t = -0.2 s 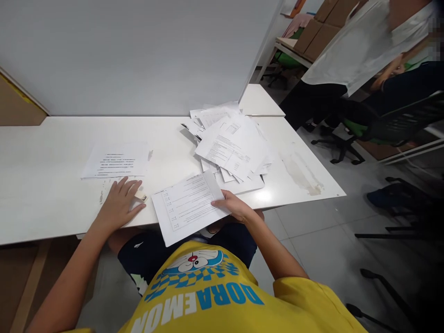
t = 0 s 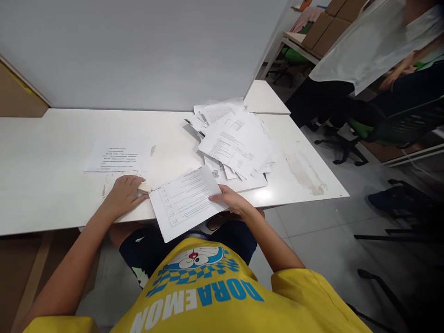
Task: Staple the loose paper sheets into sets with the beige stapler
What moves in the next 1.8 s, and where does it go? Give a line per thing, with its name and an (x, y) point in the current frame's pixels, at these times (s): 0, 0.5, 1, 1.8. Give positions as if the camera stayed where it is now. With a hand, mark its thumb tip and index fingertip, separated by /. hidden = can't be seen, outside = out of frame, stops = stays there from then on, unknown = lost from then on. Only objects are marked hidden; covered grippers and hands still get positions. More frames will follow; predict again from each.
set of printed paper sheets: (188, 203) (199, 193) (195, 196) (204, 193)
beige stapler: (138, 188) (151, 178) (155, 178) (147, 184)
left hand: (147, 195)/(145, 181) (155, 180)/(162, 174) (158, 179)/(164, 176) (150, 189)/(152, 180)
right hand: (209, 199)/(205, 192) (220, 189)/(215, 183) (220, 190)/(214, 184) (231, 186)/(225, 180)

